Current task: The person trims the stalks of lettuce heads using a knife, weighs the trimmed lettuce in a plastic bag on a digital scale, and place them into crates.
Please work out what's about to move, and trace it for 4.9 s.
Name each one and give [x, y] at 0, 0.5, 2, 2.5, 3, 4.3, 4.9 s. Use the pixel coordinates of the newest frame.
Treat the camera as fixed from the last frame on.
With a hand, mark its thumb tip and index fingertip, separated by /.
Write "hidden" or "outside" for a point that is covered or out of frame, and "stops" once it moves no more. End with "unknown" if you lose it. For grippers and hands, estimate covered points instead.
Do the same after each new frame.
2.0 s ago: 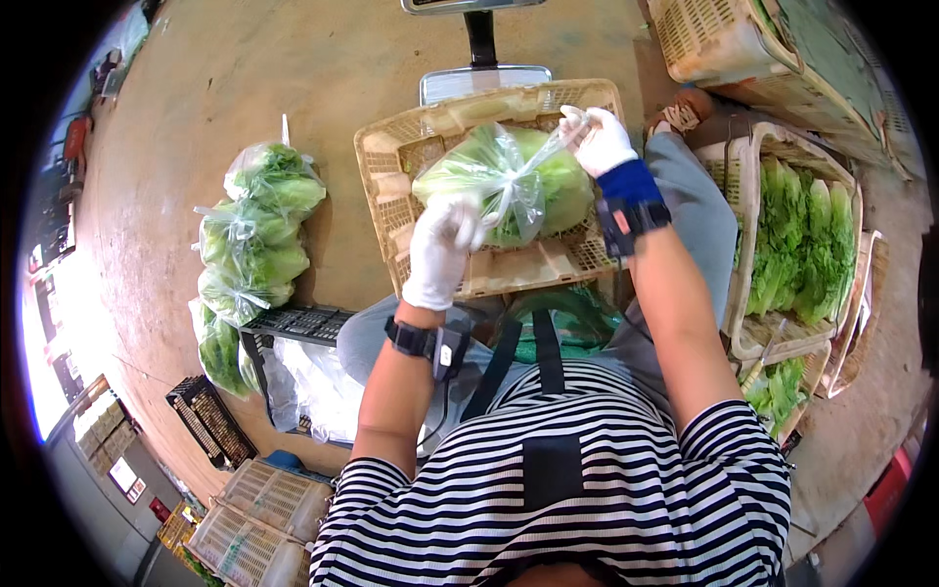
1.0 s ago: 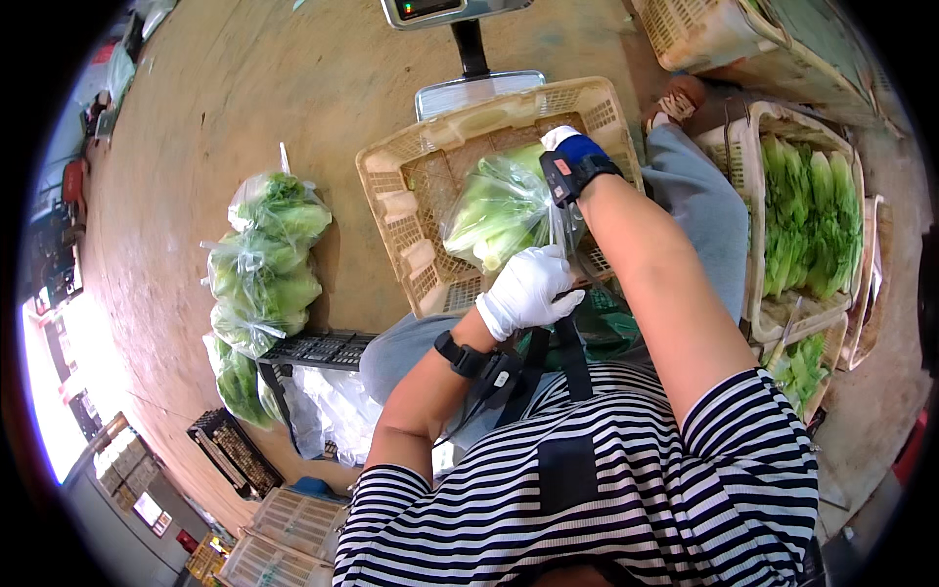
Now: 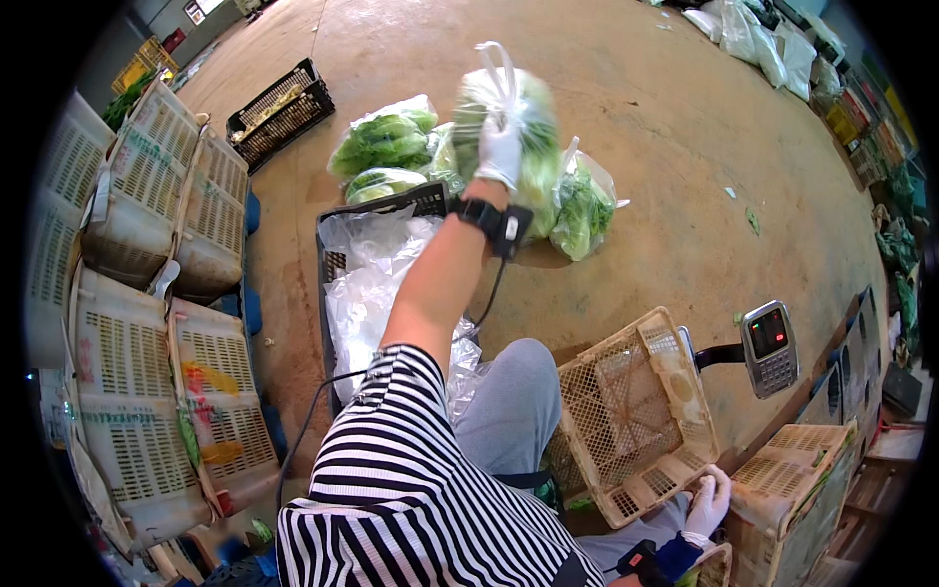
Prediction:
knotted clear bag of lettuce: [506, 135] [405, 162] stops
stack of white plastic bags: [374, 301] [389, 323] [392, 324] [395, 313] [377, 296] [402, 327] [396, 339]
left hand: [521, 111]/[521, 107] [428, 359]/[403, 324] [437, 287]/[425, 249] [368, 282]/[360, 271] [344, 305]/[346, 291] [433, 382]/[429, 376] [443, 281]/[445, 278]
right hand: [709, 478]/[710, 471] [586, 488]/[594, 466] [643, 509]/[645, 503] [634, 503]/[636, 496] [623, 487]/[624, 480] [608, 483]/[610, 479] [613, 461]/[613, 455]

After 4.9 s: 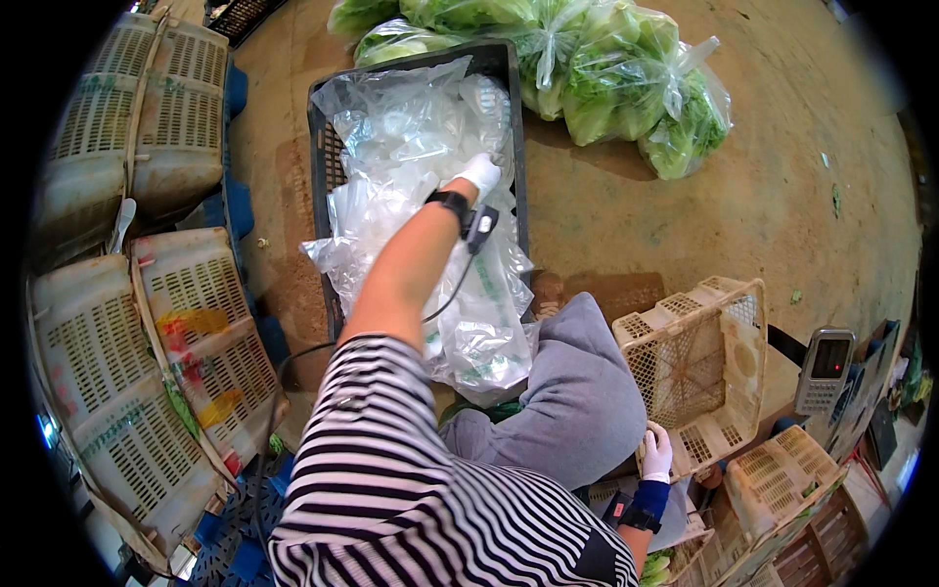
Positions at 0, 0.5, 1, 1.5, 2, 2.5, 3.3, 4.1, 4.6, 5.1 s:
stack of white plastic bags: [425, 242] [412, 229] [433, 200] [453, 198] [461, 184] [453, 195] [463, 254] [450, 233] [458, 201] [467, 238]
clear plastic bag: hidden hidden hidden hidden hidden hidden hidden [485, 420] [527, 420] [718, 471]
left hand: [494, 168]/[498, 162] [485, 173]/[478, 170] [404, 168]/[400, 155] [348, 291]/[358, 281] [468, 270]/[452, 240] [363, 271]/[368, 269] [451, 413]/[461, 417] [451, 380]/[435, 340] [480, 354]/[475, 339] [518, 439]/[561, 432]
right hand: [649, 434]/[649, 425] [647, 445]/[648, 438] [646, 436]/[647, 427] [644, 436]/[645, 428] [654, 457]/[656, 447] [656, 460]/[659, 450] [520, 457]/[598, 423] [498, 447]/[504, 451] [525, 458]/[529, 459] [726, 543]/[731, 535]

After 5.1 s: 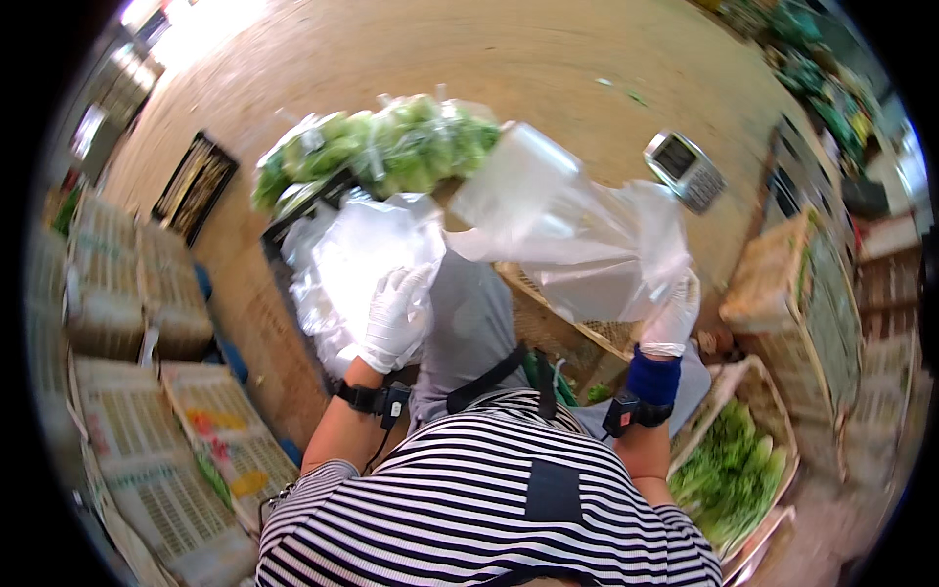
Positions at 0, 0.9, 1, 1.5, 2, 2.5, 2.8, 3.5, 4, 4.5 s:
clear plastic bag: [580, 235] [631, 324] [618, 327] [601, 301] [588, 308] [578, 295] [555, 279] [615, 347] [619, 336] [593, 327]
left hand: [425, 310]/[426, 268] [639, 340]/[630, 337] [631, 339]/[619, 337] [554, 303]/[541, 301] [498, 237]/[498, 249] [512, 188]/[514, 194] [652, 291]/[648, 275] [533, 253]/[528, 245] [548, 273]/[555, 269] [558, 249]/[558, 248]
right hand: [682, 274]/[678, 266] [630, 347]/[630, 341] [620, 345]/[622, 352] [706, 323]/[701, 315] [668, 351]/[678, 329] [663, 339]/[675, 321] [648, 276]/[672, 247] [722, 382]/[718, 378] [715, 371]/[717, 364] [667, 360]/[673, 360]

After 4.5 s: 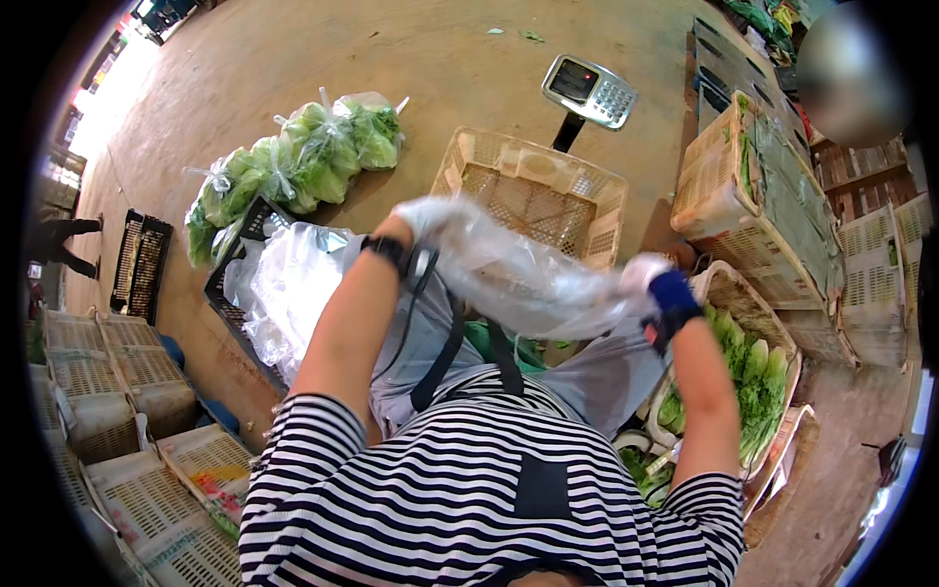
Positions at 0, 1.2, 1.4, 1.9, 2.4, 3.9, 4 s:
clear plastic bag: [528, 276] [544, 224] [553, 222] [550, 210] stops
left hand: [464, 207]/[466, 207] [475, 166]/[480, 172] [491, 181]/[491, 181] [485, 197]/[481, 166] [552, 281]/[557, 277] [668, 431]/[718, 439] [665, 439]/[714, 453]
right hand: [623, 289]/[632, 286] [634, 205]/[632, 202] [620, 202]/[642, 193] [514, 367]/[508, 317] [740, 422]/[747, 389] [719, 469]/[711, 436] [712, 474]/[702, 436]

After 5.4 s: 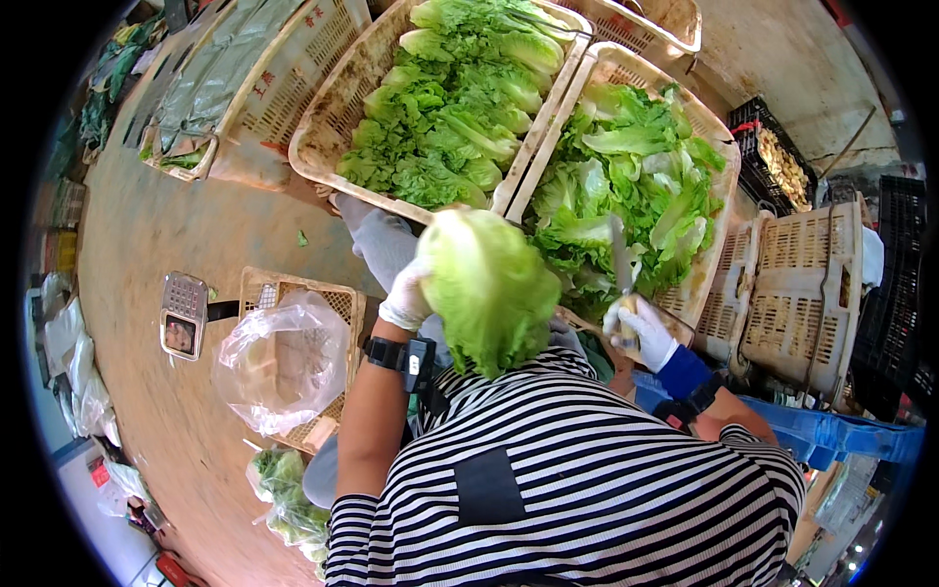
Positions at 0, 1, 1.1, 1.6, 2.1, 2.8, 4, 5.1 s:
head of romaine lettuce: [489, 289] [573, 307] [559, 295] [552, 288] [664, 242] [540, 246] [482, 278] hidden
knife with wooden handle: [624, 279] [676, 260] [667, 236] [605, 175] [754, 197] [673, 109] [545, 247] hidden
left hand: [432, 263]/[458, 230] [572, 300]/[580, 257] [561, 268]/[565, 237] [531, 234]/[540, 224] [574, 161]/[544, 121] [476, 279]/[492, 216] [461, 290]/[447, 255] unknown
right hand: [623, 302]/[611, 304] [657, 287]/[659, 286] [637, 274]/[639, 269] [589, 240]/[582, 210] [722, 215]/[718, 203] [644, 150]/[634, 156] [550, 260]/[556, 250] [565, 173]/[563, 181]

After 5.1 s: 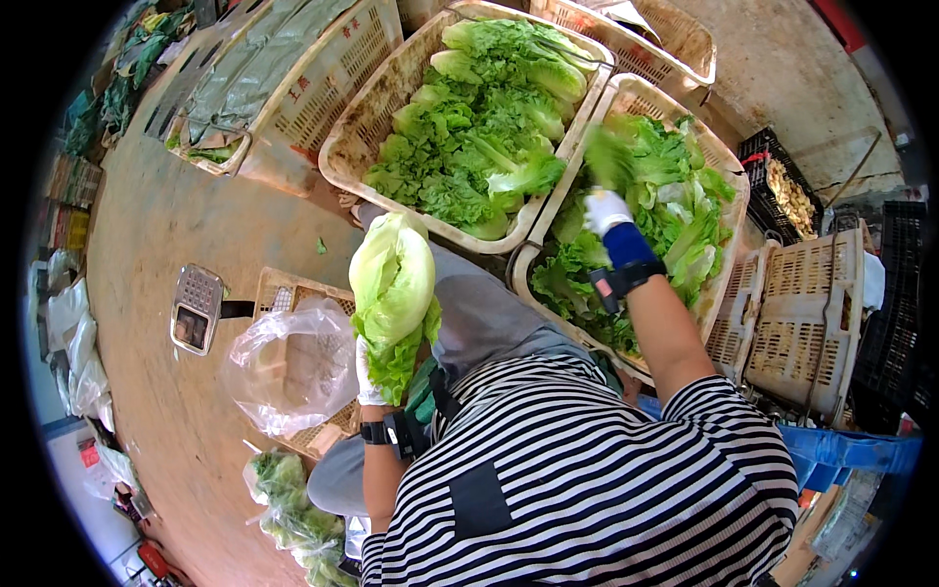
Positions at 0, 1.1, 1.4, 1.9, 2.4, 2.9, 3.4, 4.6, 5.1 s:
head of romaine lettuce: hidden [385, 313] [381, 303] [383, 318] [412, 310] [392, 339] [353, 274] [373, 346] [282, 345]
knife with wooden handle: hidden [686, 130] [581, 220] [544, 207] [529, 210] stops
right hand: [586, 200]/[583, 207] [665, 153]/[671, 154] [572, 201]/[580, 209] [541, 212]/[564, 205] [472, 221]/[423, 235] [415, 240]/[400, 259] [414, 314]/[414, 244] [387, 329]/[370, 311] [280, 331]/[266, 335]

